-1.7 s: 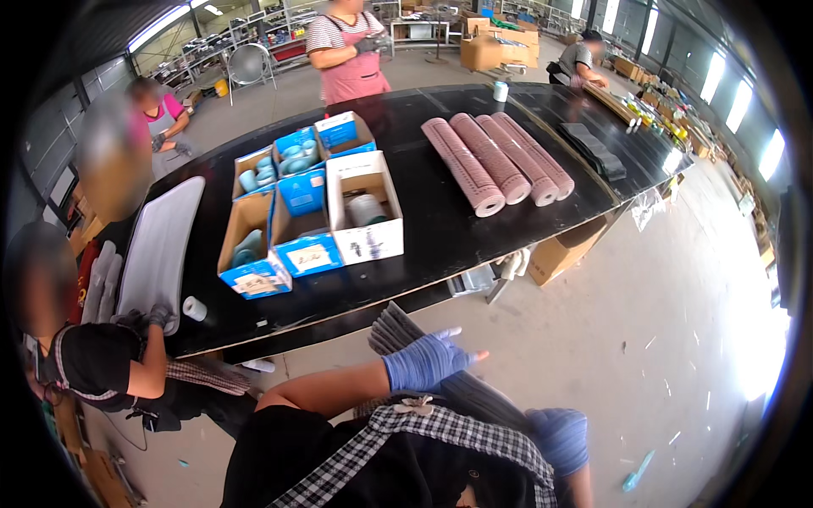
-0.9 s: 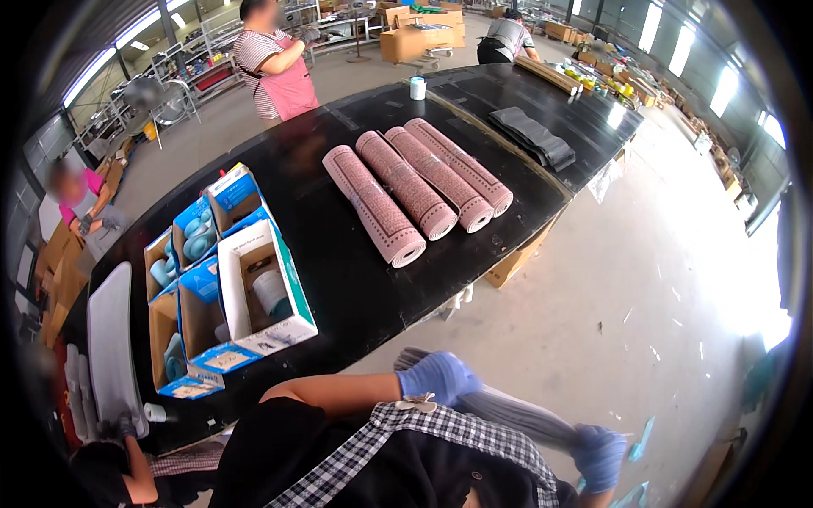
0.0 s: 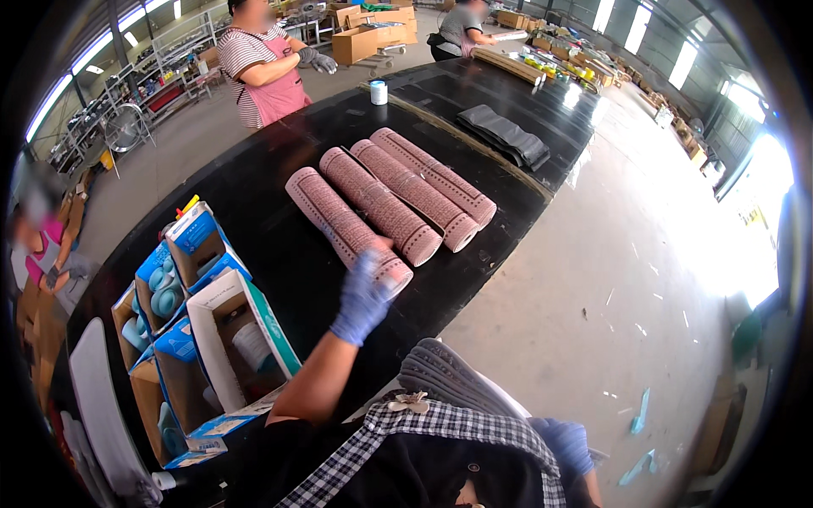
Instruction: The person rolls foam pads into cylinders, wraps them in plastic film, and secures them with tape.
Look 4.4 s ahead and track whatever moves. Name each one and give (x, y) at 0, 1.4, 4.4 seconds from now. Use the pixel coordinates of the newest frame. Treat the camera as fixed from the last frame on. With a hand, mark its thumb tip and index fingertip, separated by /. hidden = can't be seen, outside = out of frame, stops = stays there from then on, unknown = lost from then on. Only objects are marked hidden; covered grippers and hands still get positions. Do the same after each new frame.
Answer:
stack of gray mats with white backing: (489, 394) (528, 334) (277, 49)
rolled pink mat: (347, 229) (409, 173) (403, 171)
rolled pink mat: (379, 203) (441, 147) (434, 147)
rolled pink mat: (414, 193) (473, 139) (457, 135)
rolled pink mat: (434, 174) (493, 130) (475, 125)
left hand: (400, 275)/(386, 246) (430, 168)/(399, 160) (125, 111)/(120, 104)
right hand: (533, 431)/(530, 425) (581, 330)/(579, 330) outside

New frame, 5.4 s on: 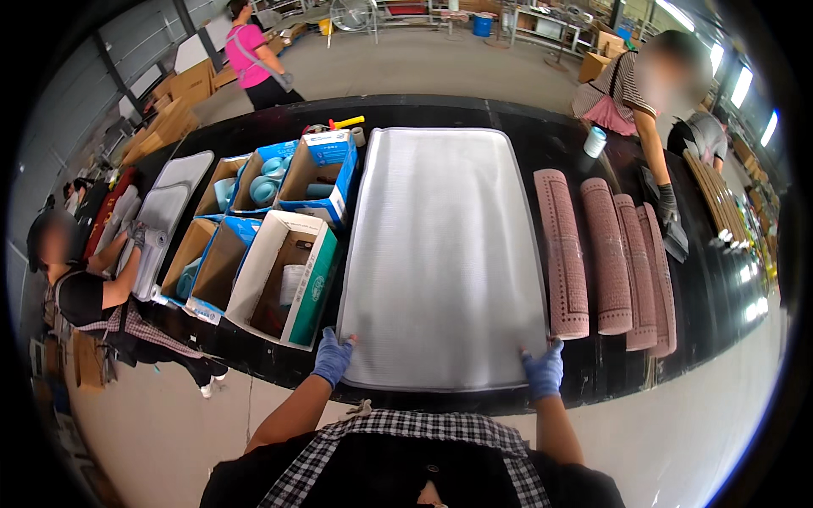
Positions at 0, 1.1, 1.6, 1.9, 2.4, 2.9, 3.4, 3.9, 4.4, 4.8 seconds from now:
gray fuzzy mat with white backing: (442, 248) (428, 246) (428, 246) (428, 246) (428, 246) (428, 246) (428, 246) (434, 265) (435, 254) (431, 254)
small roll of clear plastic film: (358, 136) (358, 136) (358, 136) (339, 131) (386, 150) (298, 341) (291, 278) (298, 318) stops
left hand: (348, 339)/(340, 332) (400, 211)/(383, 181) (377, 166)/(362, 152) (342, 125)/(353, 122) (401, 185)/(389, 167) (322, 356)/(319, 344) (298, 289)/(298, 277) (390, 403)/(396, 386) (401, 371)/(394, 362) (396, 375)/(397, 366)
right hand: (524, 354)/(556, 341) (474, 321)/(490, 287) (473, 324)/(489, 292) (469, 327)/(488, 294) (473, 322)/(488, 288) (484, 308)/(494, 278) (467, 389)/(477, 361) (459, 396)/(455, 378) (456, 373)/(470, 370) (456, 376)/(467, 367)

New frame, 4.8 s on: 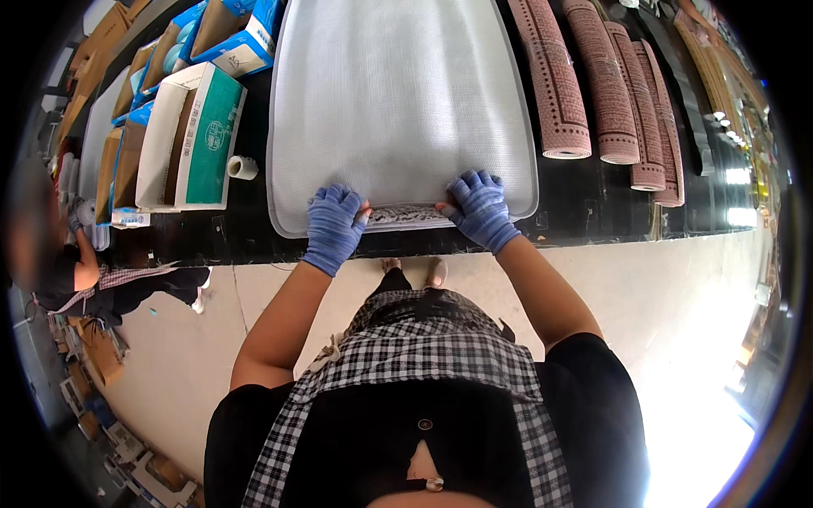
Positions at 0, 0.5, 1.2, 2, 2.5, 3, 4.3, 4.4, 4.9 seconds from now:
gray fuzzy mat with white backing: (398, 79) (395, 81) (397, 86) (392, 79) (389, 75) (379, 80) (389, 57) (392, 57) (397, 48)
stack of gray mats with white backing: (398, 83) (398, 83) (398, 83) (398, 83) (398, 83) (398, 83) (398, 83) (398, 83) (394, 42)
left hand: (367, 212)/(367, 200) (395, 231)/(393, 212) (402, 227)/(396, 209) (379, 202)/(374, 195) (359, 213)/(356, 204) (348, 210)/(344, 200) (342, 212)/(332, 194) (351, 224)/(343, 199) (356, 204)/(341, 162)
right hand: (441, 204)/(453, 193) (434, 226)/(442, 207) (440, 223)/(440, 209) (442, 220)/(439, 196) (436, 196)/(453, 192) (457, 199)/(467, 195) (476, 190)/(491, 185) (474, 201)/(488, 188) (467, 191)/(482, 156)

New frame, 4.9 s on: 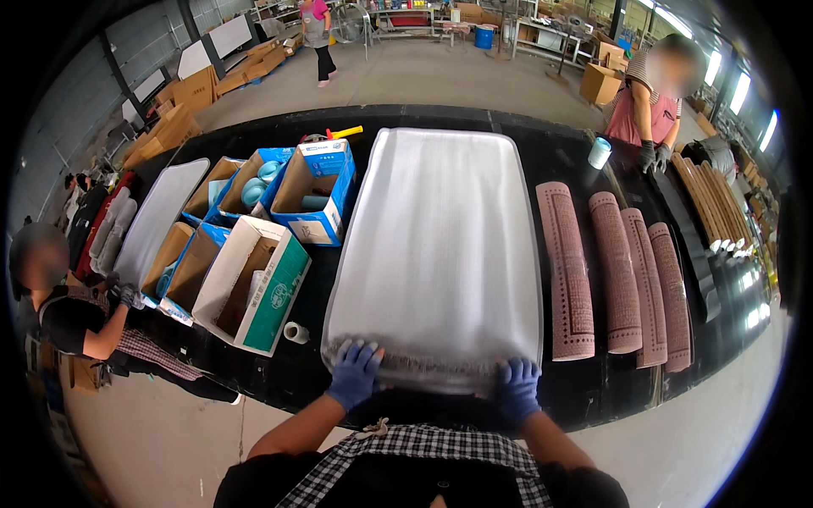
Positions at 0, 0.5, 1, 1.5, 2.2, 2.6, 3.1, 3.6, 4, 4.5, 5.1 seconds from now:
gray fuzzy mat with white backing: (442, 241) (440, 200) (436, 264) (443, 286) (445, 280) (441, 281) (438, 281) (438, 282) (437, 283) (436, 278) (440, 271)
stack of gray mats with white backing: (442, 244) (439, 193) (430, 155) stops
left hand: (387, 387)/(382, 351) (409, 293)/(403, 277) (391, 399)/(390, 392) (422, 412)/(432, 401) (410, 394)/(409, 383) (379, 386)/(376, 377) (370, 366)/(356, 355) (372, 389)/(366, 375) (372, 380)/(365, 369) (375, 362)/(361, 350) (374, 350)/(364, 345)
right hand: (483, 389)/(501, 362) (489, 305)/(498, 286) (470, 408)/(480, 399) (469, 397)/(482, 390) (457, 393)/(468, 388) (481, 386)/(497, 382) (484, 382)/(506, 371) (484, 386)/(497, 384) (484, 390)/(496, 383) (485, 373)/(500, 367) (483, 362)/(499, 359)

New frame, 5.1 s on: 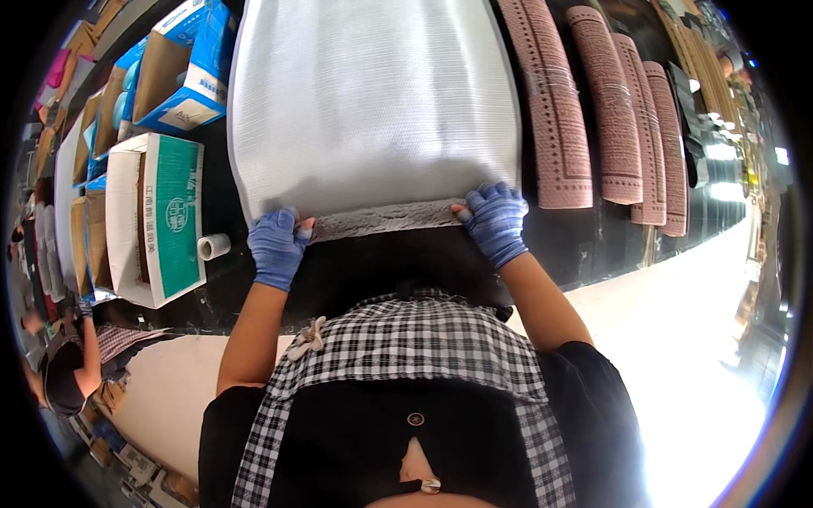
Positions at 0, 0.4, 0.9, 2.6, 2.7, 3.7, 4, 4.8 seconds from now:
gray fuzzy mat with white backing: (375, 99) (380, 124) (377, 129) (356, 117) (364, 117) (364, 152) (370, 147) (385, 220)
left hand: (313, 223)/(299, 220) (319, 245)/(297, 235) (324, 265)/(313, 251) (357, 264)/(347, 246) (352, 259)/(347, 245) (384, 269)/(376, 246) (357, 226)/(351, 209) (373, 268)/(366, 231)
right hand: (452, 210)/(472, 203) (454, 235)/(477, 221) (449, 258)/(472, 237) (448, 214)/(468, 211) (449, 216)/(468, 213) (440, 232)/(454, 221) (419, 226)/(429, 194) (425, 266)/(424, 226)

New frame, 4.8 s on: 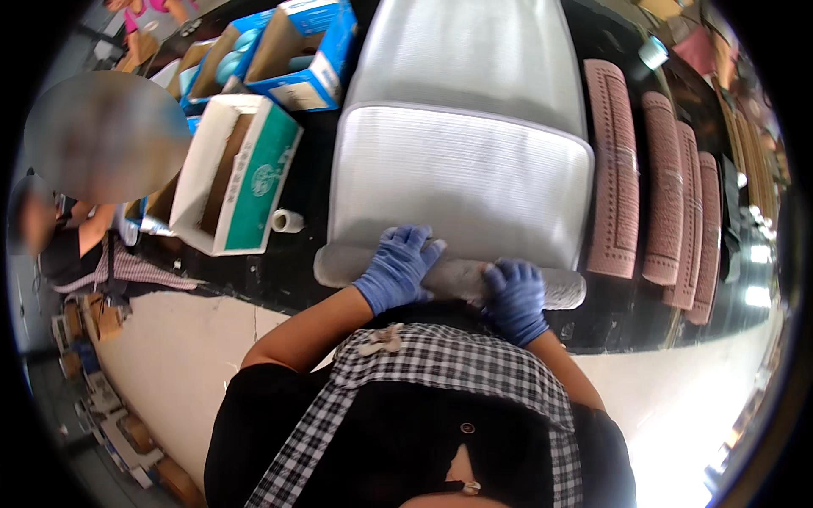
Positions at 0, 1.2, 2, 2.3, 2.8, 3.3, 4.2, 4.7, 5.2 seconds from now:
gray fuzzy mat with white backing: (455, 248) (453, 254) (428, 278) (426, 280) (446, 269) (447, 263) (446, 269) (446, 266) (448, 243)
small roll of clear plastic film: (287, 221) (287, 221) (287, 221) (287, 221) (295, 217) (369, 211) (423, 299) (432, 307) (432, 307)
left hand: (432, 287)/(436, 252) (432, 258)/(439, 240) (355, 254)/(340, 239) (360, 266)/(342, 250) (313, 231)/(289, 220) (363, 217)/(368, 212) (413, 302)/(419, 293) (449, 274)/(442, 242) (428, 295)/(417, 277)
right hand: (478, 299)/(487, 263) (475, 277)/(483, 240) (421, 252)/(407, 221) (415, 247)/(392, 226) (484, 296)/(480, 257) (463, 298)/(460, 243) (445, 247)/(446, 237) (464, 236)/(461, 227) (489, 259)/(486, 221)

